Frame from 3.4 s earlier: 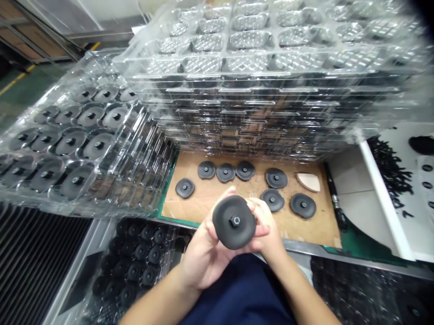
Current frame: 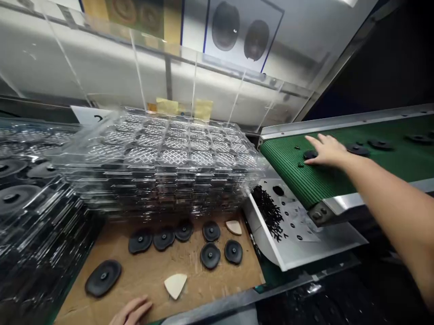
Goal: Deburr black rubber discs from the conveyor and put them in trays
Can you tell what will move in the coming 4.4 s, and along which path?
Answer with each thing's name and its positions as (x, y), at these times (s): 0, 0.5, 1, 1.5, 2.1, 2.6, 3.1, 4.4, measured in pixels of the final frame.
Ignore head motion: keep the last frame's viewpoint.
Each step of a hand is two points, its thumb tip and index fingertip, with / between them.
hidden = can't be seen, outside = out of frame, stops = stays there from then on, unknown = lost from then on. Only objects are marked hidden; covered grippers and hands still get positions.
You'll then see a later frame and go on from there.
black rubber disc: (311, 155) (248, 263) outside (123, 307) (130, 303) (178, 300) (192, 305) (159, 303)
cream triangular sponge pad: (176, 285) (176, 285) (176, 285) (172, 301) outside (185, 273) (183, 267) outside
right hand: (298, 148)/(300, 140) (246, 285)/(227, 245) (203, 305)/(187, 318) (169, 302)/(165, 295) (119, 322)/(104, 320) (195, 283)/(179, 279) (200, 269)/(185, 268) (155, 309)/outside

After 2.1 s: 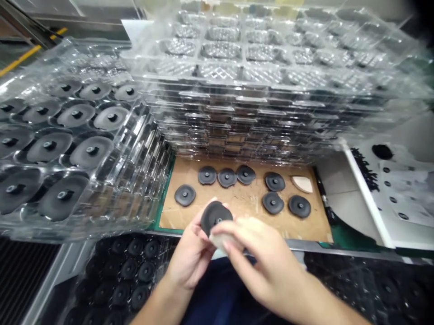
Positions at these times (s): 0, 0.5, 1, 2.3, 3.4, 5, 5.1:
black rubber disc: (216, 219) (267, 233) (278, 240) (253, 231) (247, 233) (257, 235) (264, 236)
cream triangular sponge pad: (220, 240) (270, 212) (270, 206) (237, 257) (260, 256) (300, 304) (300, 257)
left hand: (223, 226)/(222, 201) (270, 237)/(261, 207) (285, 244)/(274, 224) (251, 247)/(247, 222) (249, 249)/(237, 202) (262, 253)/(246, 208) (272, 258)/(252, 209)
right hand: (219, 234)/(205, 228) (295, 227)/(271, 217) (299, 215)/(278, 208) (275, 245)/(245, 249) (282, 255)/(257, 249) (296, 274)/(281, 263) (311, 253)/(296, 241)

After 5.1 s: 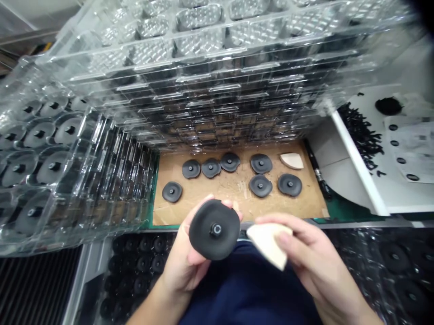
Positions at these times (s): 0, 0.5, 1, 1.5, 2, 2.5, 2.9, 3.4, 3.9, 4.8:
black rubber disc: (214, 229) (233, 231) (221, 246) (188, 222) (198, 235) (220, 235) (228, 225) (252, 235) (237, 239) (198, 217)
cream triangular sponge pad: (270, 243) (250, 220) (239, 215) (232, 212) (180, 210) (213, 214) (249, 227) (269, 219) (222, 212) (198, 235)
left hand: (214, 253)/(209, 202) (231, 241)/(231, 201) (211, 229)/(225, 209) (170, 234)/(195, 199) (196, 234)/(211, 205) (216, 230)/(228, 205) (209, 233)/(227, 201) (245, 234)/(252, 208) (224, 228)/(241, 203) (199, 220)/(201, 194)
right hand: (274, 239)/(260, 228) (253, 213)/(227, 217) (224, 226)/(202, 230) (230, 211)/(225, 206) (190, 225)/(179, 214) (238, 208)/(216, 213) (256, 219)/(247, 218) (272, 217)/(245, 223) (257, 217)/(227, 221) (191, 229)/(178, 225)

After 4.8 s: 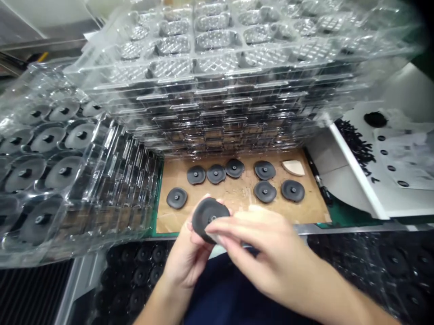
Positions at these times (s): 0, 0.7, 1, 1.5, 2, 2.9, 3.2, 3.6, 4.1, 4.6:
black rubber disc: (211, 220) (248, 244) (246, 240) (224, 220) (228, 232) (231, 239) (216, 234) outside outside hidden
cream triangular sponge pad: (217, 237) (217, 214) (235, 210) stops
left hand: (214, 224)/(212, 198) (244, 244)/(253, 222) (226, 239)/(254, 221) (209, 220)/(217, 190) (237, 250)/(207, 197) (242, 264)/(230, 224) (205, 234)/(212, 249) outside outside (50, 261)/(64, 239)
right hand: (210, 231)/(196, 228) (253, 210)/(229, 210) (239, 206)/(231, 199) (251, 219)/(242, 222) (238, 237)/(230, 223) (245, 232)/(242, 231) (248, 214)/(241, 215) unknown

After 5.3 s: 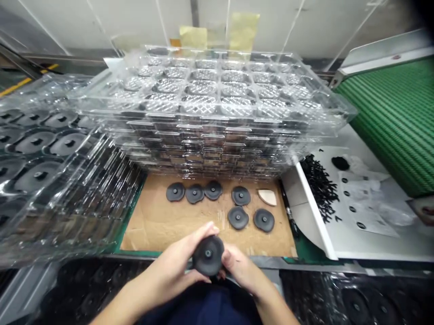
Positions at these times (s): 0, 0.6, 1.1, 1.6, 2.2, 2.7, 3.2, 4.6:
black rubber disc: (208, 255) (199, 246) (167, 232) (173, 234) (195, 233) (201, 231) (193, 242) (197, 266)
cream triangular sponge pad: hidden hidden (211, 233) (205, 239) (194, 250) (234, 266) (195, 262) (216, 223)
left hand: (205, 273)/(211, 225) (201, 264)/(188, 232) (147, 236)/(160, 214) (158, 237)/(174, 218) (196, 244)/(199, 211) (189, 233)/(199, 210) (200, 244)/(201, 221) (181, 275)/(205, 239)
right hand: (220, 250)/(205, 263) (204, 237)/(175, 243) (203, 237)/(204, 225) (195, 238)/(192, 237) (203, 246)/(190, 244) (236, 255)/(231, 250) (192, 246)/(180, 242) (216, 230)/(206, 221)

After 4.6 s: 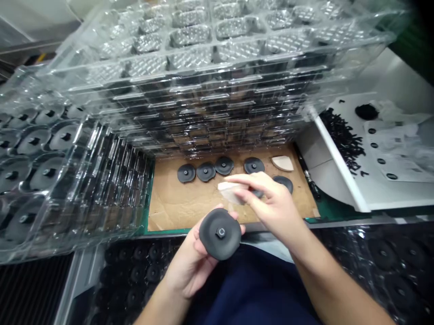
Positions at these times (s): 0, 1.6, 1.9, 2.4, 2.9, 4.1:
black rubber disc: (220, 234) (216, 231) (211, 221) (206, 221) hidden (206, 225)
cream triangular sponge pad: (232, 192) (226, 221) (217, 208) (256, 212) (194, 244) (220, 213)
left hand: (206, 242)/(223, 209) (215, 235)/(224, 206) (205, 241)/(210, 195) (209, 235)/(199, 196) unknown
right hand: (234, 198)/(221, 191) (236, 220)/(213, 222) (233, 222)/(214, 213) (249, 216)/(237, 197) (211, 246)/(190, 242) (230, 233)/(213, 225)

